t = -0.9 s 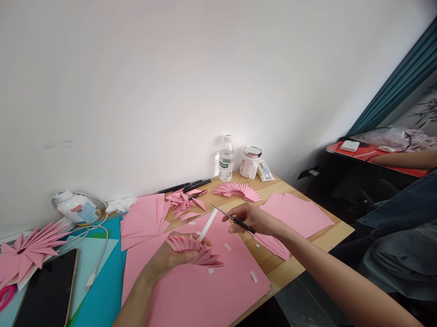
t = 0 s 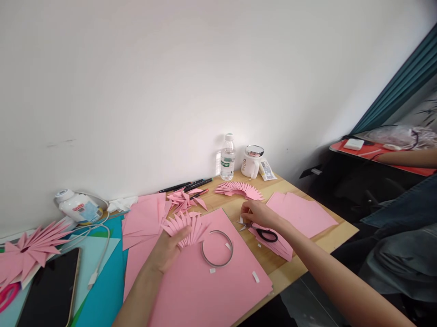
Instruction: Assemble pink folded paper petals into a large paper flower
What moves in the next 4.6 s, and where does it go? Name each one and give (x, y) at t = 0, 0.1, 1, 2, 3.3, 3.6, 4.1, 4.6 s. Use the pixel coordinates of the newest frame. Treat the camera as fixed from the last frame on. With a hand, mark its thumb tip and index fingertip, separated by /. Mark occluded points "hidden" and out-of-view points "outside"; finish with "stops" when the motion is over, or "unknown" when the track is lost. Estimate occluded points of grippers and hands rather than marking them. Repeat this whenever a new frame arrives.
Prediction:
pink paper petal fan: (186, 226) (183, 223) (181, 216) (177, 214) (172, 213) stops
small white tape piece: (242, 221) (241, 221) (197, 215) (197, 210) (189, 221) stops
left hand: (192, 228)/(192, 214) (189, 225)/(186, 207) (189, 225)/(187, 205) (191, 222)/(189, 217) (184, 220)/(183, 216) stops
right hand: (245, 216)/(243, 219) (246, 216)/(244, 220) (195, 218)/(206, 194) (197, 210)/(205, 193) (193, 218)/(194, 221) (192, 217)/(194, 220) stops

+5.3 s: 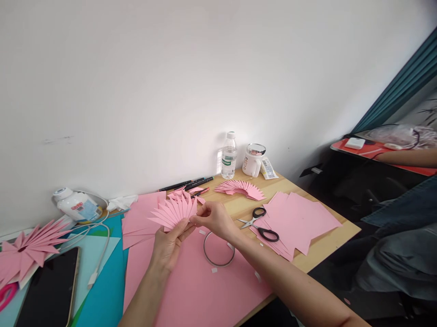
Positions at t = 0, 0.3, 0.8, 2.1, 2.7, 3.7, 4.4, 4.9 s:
pink paper petal fan: (175, 213) (175, 213) (173, 211) (174, 212) (174, 212) (174, 213) (177, 214) (186, 207)
small white tape piece: (190, 220) (190, 218) (190, 214) (191, 215) (191, 215) (188, 215) (191, 219) (200, 207)
left hand: (189, 219)/(188, 217) (189, 219)/(187, 217) (184, 217)/(181, 217) (187, 218)/(182, 214) (188, 220)/(182, 215) (183, 221)/(182, 217) (188, 223)/(185, 220) (190, 221)/(159, 198)
right hand: (192, 220)/(199, 221) (191, 221)/(196, 211) (192, 216)/(195, 210) (187, 217)/(194, 210) (187, 220)/(195, 211) (192, 222)/(191, 207) (194, 221)/(187, 200) (199, 210)/(198, 193)

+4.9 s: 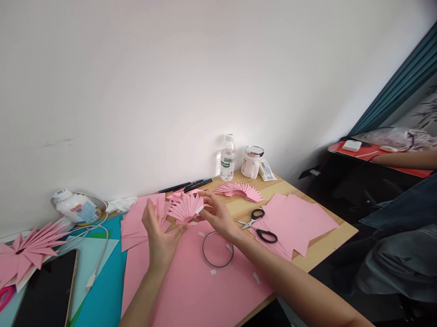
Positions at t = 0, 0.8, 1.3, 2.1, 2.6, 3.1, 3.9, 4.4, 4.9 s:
pink paper petal fan: (186, 208) (186, 213) (190, 219) (189, 224) (190, 224) (191, 228) (190, 227) (190, 228) (189, 232)
small white tape piece: (199, 209) (193, 218) (192, 215) hidden hidden hidden hidden hidden hidden
left hand: (189, 222)/(159, 200) (192, 228)/(196, 208) (190, 225)/(195, 209) (190, 226)/(198, 229) (190, 226)/(195, 234) (192, 226)/(197, 235) (189, 225)/(197, 229) (188, 224)/(191, 236) (188, 223)/(189, 238)
right hand: (198, 211)/(197, 195) (193, 219)/(192, 204) (192, 220)/(193, 208) (192, 222)/(191, 225) (193, 221)/(195, 225) (194, 219)/(196, 223) (195, 216)/(199, 219) (195, 217)/(197, 221) (194, 219)/(197, 224)

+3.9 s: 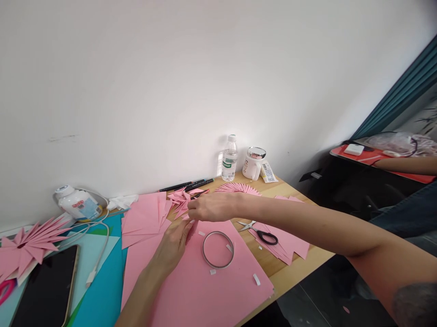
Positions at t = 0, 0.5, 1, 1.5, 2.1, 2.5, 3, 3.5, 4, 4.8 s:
left hand: (191, 224)/(198, 228) (189, 222)/(192, 235) (190, 222)/(190, 237) (190, 222)/(191, 237) (190, 222)/(189, 239) (190, 222)/(191, 238) (191, 225)/(198, 229) (192, 227)/(199, 233) (193, 227)/(201, 232) (192, 228)/(198, 236)
right hand: (196, 215)/(200, 218) (196, 216)/(198, 220) (195, 218)/(198, 223) (196, 218)/(199, 223) (195, 218)/(199, 223) (198, 218)/(200, 223) (194, 223)/(196, 225) (195, 226)/(198, 228) (197, 224)/(199, 228) (199, 222)/(201, 227)

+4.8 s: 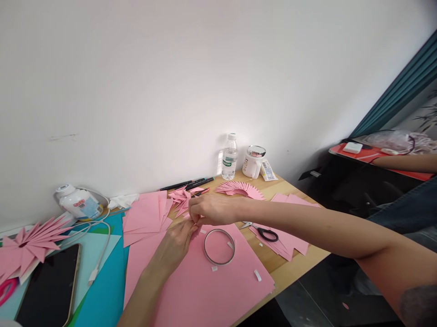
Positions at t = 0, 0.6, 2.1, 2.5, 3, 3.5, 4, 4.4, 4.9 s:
pink paper petal fan: (195, 228) (194, 228) (189, 208) (182, 209) (176, 210) (176, 211) (169, 210) stops
single folded pink petal: hidden hidden hidden hidden (201, 201) (201, 201) (198, 200) (199, 190) (205, 199)
left hand: (193, 225)/(199, 234) (193, 224)/(200, 231) (198, 226)/(180, 198) (179, 209)/(182, 197) (175, 212)/(178, 204) (176, 213)/(175, 201) (172, 213)/(169, 201) stops
right hand: (199, 220)/(202, 225) (198, 219)/(200, 224) (193, 216)/(190, 212) (192, 210)/(187, 212) (239, 190)/(234, 186) (228, 193)/(223, 195) (200, 199)/(202, 199) (206, 192)/(205, 196) (206, 195)/(204, 200)

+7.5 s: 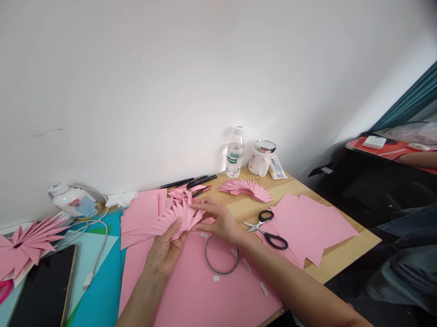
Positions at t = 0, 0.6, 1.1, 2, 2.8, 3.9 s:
left hand: (182, 219)/(176, 205) (185, 221)/(177, 208) (187, 223)/(178, 207) (188, 225)/(185, 212) (188, 226)/(180, 209) (190, 224)/(185, 210)
right hand: (192, 231)/(188, 207) (195, 231)/(192, 212) (196, 233)/(191, 218) (197, 235)/(192, 221) (195, 232)/(194, 219) (193, 234)/(195, 222)

